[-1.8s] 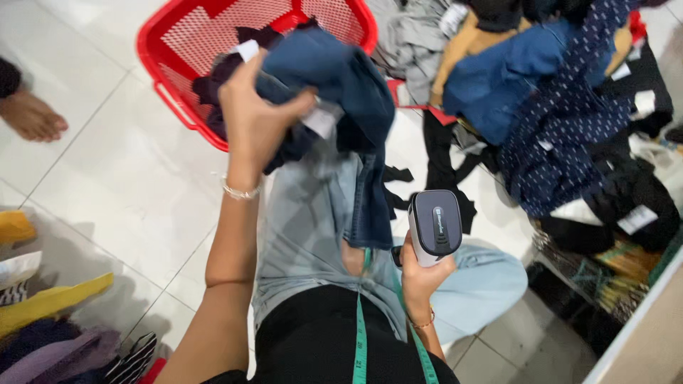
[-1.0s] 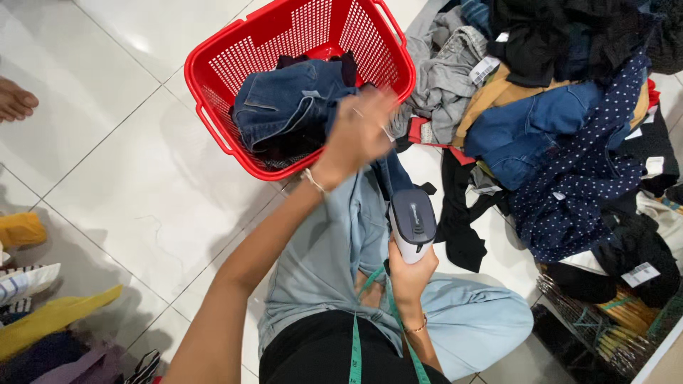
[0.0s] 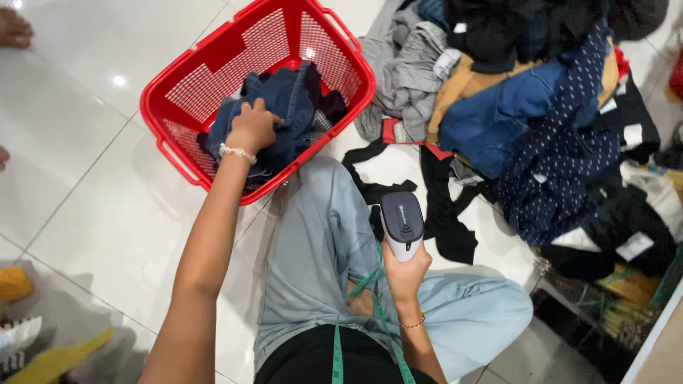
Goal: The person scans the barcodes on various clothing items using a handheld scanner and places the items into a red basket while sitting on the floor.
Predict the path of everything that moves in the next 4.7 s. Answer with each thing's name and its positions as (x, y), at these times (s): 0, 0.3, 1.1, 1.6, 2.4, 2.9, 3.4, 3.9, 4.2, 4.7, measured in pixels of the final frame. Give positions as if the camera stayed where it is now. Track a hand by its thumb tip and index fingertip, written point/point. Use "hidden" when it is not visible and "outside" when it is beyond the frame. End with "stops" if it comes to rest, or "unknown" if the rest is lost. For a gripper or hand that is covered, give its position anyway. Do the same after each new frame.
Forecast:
handheld barcode scanner: (402, 223) (424, 225) (499, 251) (487, 260) (471, 283) (469, 276) (457, 271) (453, 268) (455, 269) (450, 272)
navy polka-dot shirt: (557, 155) (557, 155) (555, 181) (450, 216) (419, 196) (418, 194) (416, 189) (416, 191) (423, 194) (418, 203)
left hand: (272, 138)/(282, 127) (309, 123)/(305, 84) (546, 147)/(556, 134) (369, 250)/(371, 238) (482, 191)/(469, 193) (483, 192)/(479, 192) (494, 191)/(481, 194) (479, 209)/(476, 189) (489, 217)/(496, 203) (460, 248)/(465, 230)
right hand: (387, 246)/(401, 235) (405, 248)/(421, 241) (475, 262)/(489, 261) (466, 276)/(479, 274) (449, 299)/(468, 294) (453, 295)/(472, 289) (437, 292)/(457, 287) (434, 289)/(453, 281) (438, 291)/(454, 281) (430, 291)/(449, 285)

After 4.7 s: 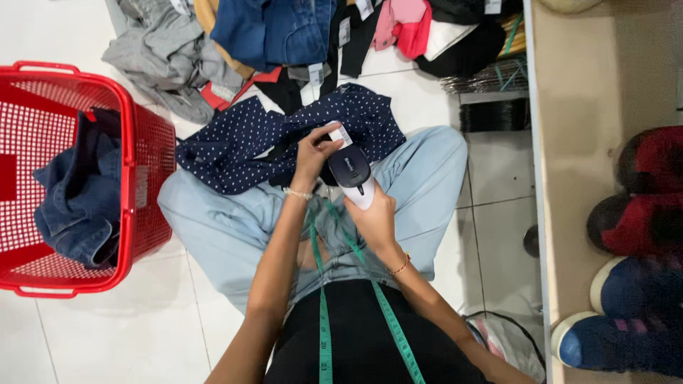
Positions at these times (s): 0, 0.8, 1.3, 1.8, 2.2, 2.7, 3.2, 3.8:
handheld barcode scanner: (351, 173) (355, 179) (353, 178) (350, 172) (354, 164) (363, 162) (344, 175) (280, 184)
navy polka-dot shirt: (286, 139) (288, 142) (289, 140) (284, 146) (286, 140) (288, 138) (267, 136) (80, 181)
left hand: (349, 145)/(341, 124) (349, 155)/(329, 136) (352, 154)/(323, 139) (345, 146)/(318, 137) (338, 136)/(290, 107) (346, 130)/(331, 111) (315, 132)/(300, 112) (52, 204)/outside
right hand: (347, 203)/(362, 183) (347, 207)/(364, 189) (346, 207)/(363, 191) (344, 199)/(358, 183) (347, 192)/(361, 178) (358, 189)/(370, 177) (346, 201)/(353, 189) (281, 211)/(291, 204)

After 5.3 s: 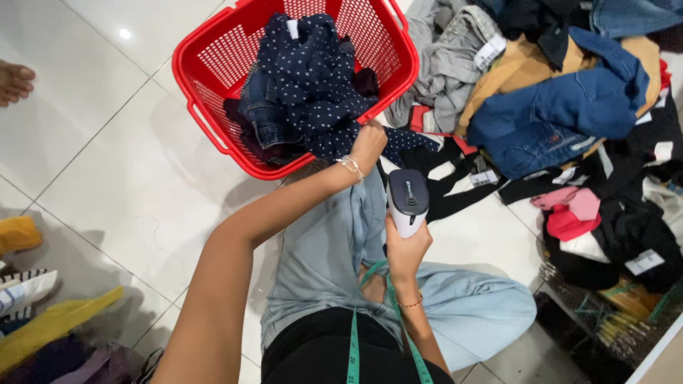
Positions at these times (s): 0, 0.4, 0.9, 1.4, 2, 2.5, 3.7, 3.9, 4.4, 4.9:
handheld barcode scanner: (408, 198) (420, 197) (418, 200) (424, 205) (464, 232) (479, 255) (465, 281) (465, 288) (466, 285) (480, 294)
navy polka-dot shirt: (315, 91) (312, 82) (297, 87) (294, 77) (293, 77) (298, 85) stops
blue jeans: (555, 112) (555, 112) (555, 112) (555, 112) (555, 112) (555, 112) (446, 201) (430, 216) (441, 216) (463, 244)
left hand: (381, 130)/(379, 124) (385, 120)/(381, 105) (287, 61)/(288, 64) (323, 101)/(315, 87) (373, 100)/(381, 73) (511, 197)/(536, 178) (404, 222)/(399, 221) (391, 258)/(376, 265) (484, 236)/(475, 243) (440, 252)/(463, 227)
right hand: (390, 219)/(403, 212) (399, 214)/(403, 223) (398, 216)/(407, 216) (404, 220)/(414, 220) (441, 244)/(451, 245) (451, 267)/(470, 269) (444, 295)/(458, 293) (444, 301)/(458, 297) (443, 297)/(459, 298) (457, 304)/(469, 306)

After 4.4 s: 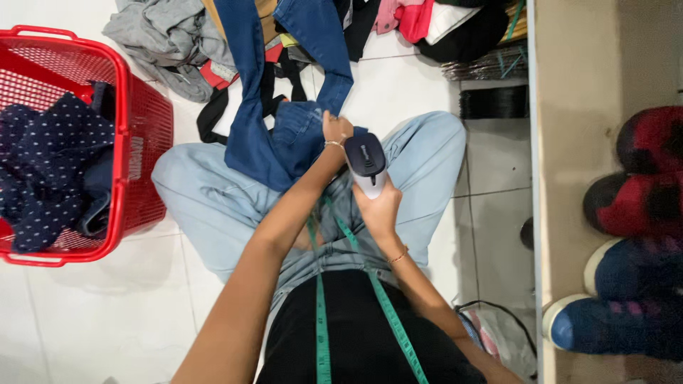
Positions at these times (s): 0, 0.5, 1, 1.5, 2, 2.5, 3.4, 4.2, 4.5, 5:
handheld barcode scanner: (366, 161) (388, 155) (363, 163) (355, 167) (340, 182) (327, 178) (327, 173) (330, 171) (330, 171) (346, 165)
blue jeans: (288, 133) (291, 144) (282, 152) (277, 155) (277, 158) (277, 148) (272, 148) (271, 149) (271, 149) (294, 160)
left hand: (348, 108)/(348, 121) (297, 164)/(295, 126) (267, 197)/(292, 168) (303, 190)/(295, 179) (293, 186)/(283, 174) (281, 147)/(284, 151) (280, 153)/(287, 152) (282, 153)/(289, 152) (282, 154)/(288, 152) (299, 179)/(236, 141)
right hand: (357, 189)/(373, 176) (377, 181)/(389, 173) (357, 191)/(367, 180) (351, 194)/(360, 186) (338, 211)/(346, 201) (326, 208)/(337, 194) (326, 202)/(337, 185) (331, 198)/(339, 181) (329, 200)/(340, 179) (343, 196)/(353, 183)

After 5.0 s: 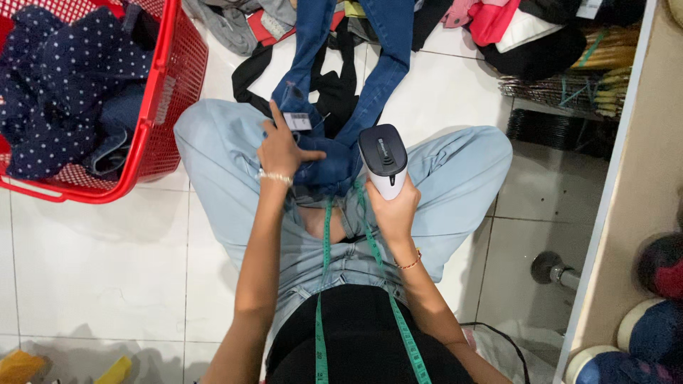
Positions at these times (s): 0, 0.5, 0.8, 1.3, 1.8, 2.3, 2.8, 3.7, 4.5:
handheld barcode scanner: (383, 157) (375, 142) (350, 134) (301, 150) (333, 139) (304, 144) (289, 122) (333, 108) (385, 105)
blue jeans: (326, 139) (283, 124) (76, 105) (88, 95) (121, 95) (15, 86) (72, 86) (67, 90) (67, 90)
left hand: (328, 159)/(271, 104) (268, 132)/(236, 120) (6, 101)/outside outside (253, 63)/(259, 60) outside (4, 99)/outside (166, 27)/outside outside
right hand: (372, 188)/(386, 177) (363, 170)/(372, 165) (334, 157)/(345, 171) (292, 177)/(301, 164) (322, 167)/(330, 159) (297, 171)/(307, 162) (279, 148)/(288, 134) (323, 136)/(334, 126) (370, 131)/(383, 119)

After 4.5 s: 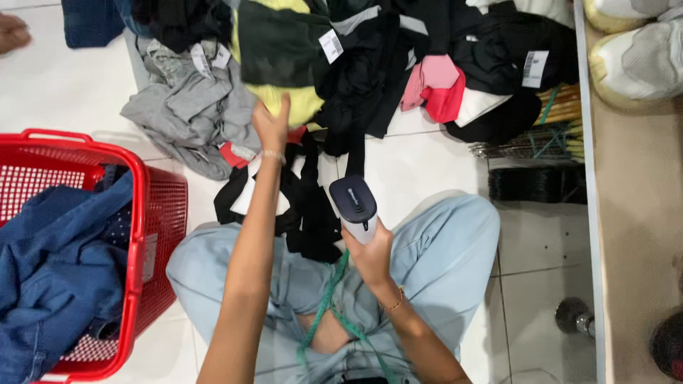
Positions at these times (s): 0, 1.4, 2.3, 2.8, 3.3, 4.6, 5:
handheld barcode scanner: (354, 206) (376, 254) (388, 272) (383, 278) (383, 275) (385, 255) (378, 240)
yellow shirt: (288, 98) (320, 210) (314, 220) (308, 228) (309, 225) (315, 203) (326, 205)
left hand: (292, 84)/(276, 93) (360, 190)/(350, 186) (340, 246)/(341, 219) (336, 268)/(334, 229) (336, 265)/(328, 230) (318, 203)/(290, 185) (325, 209)/(292, 159)
right hand: (344, 235)/(355, 220) (370, 282)/(379, 272) (377, 304)/(388, 287) (377, 309)/(385, 296) (379, 309)/(387, 298) (380, 286)/(387, 266) (375, 272)/(380, 254)

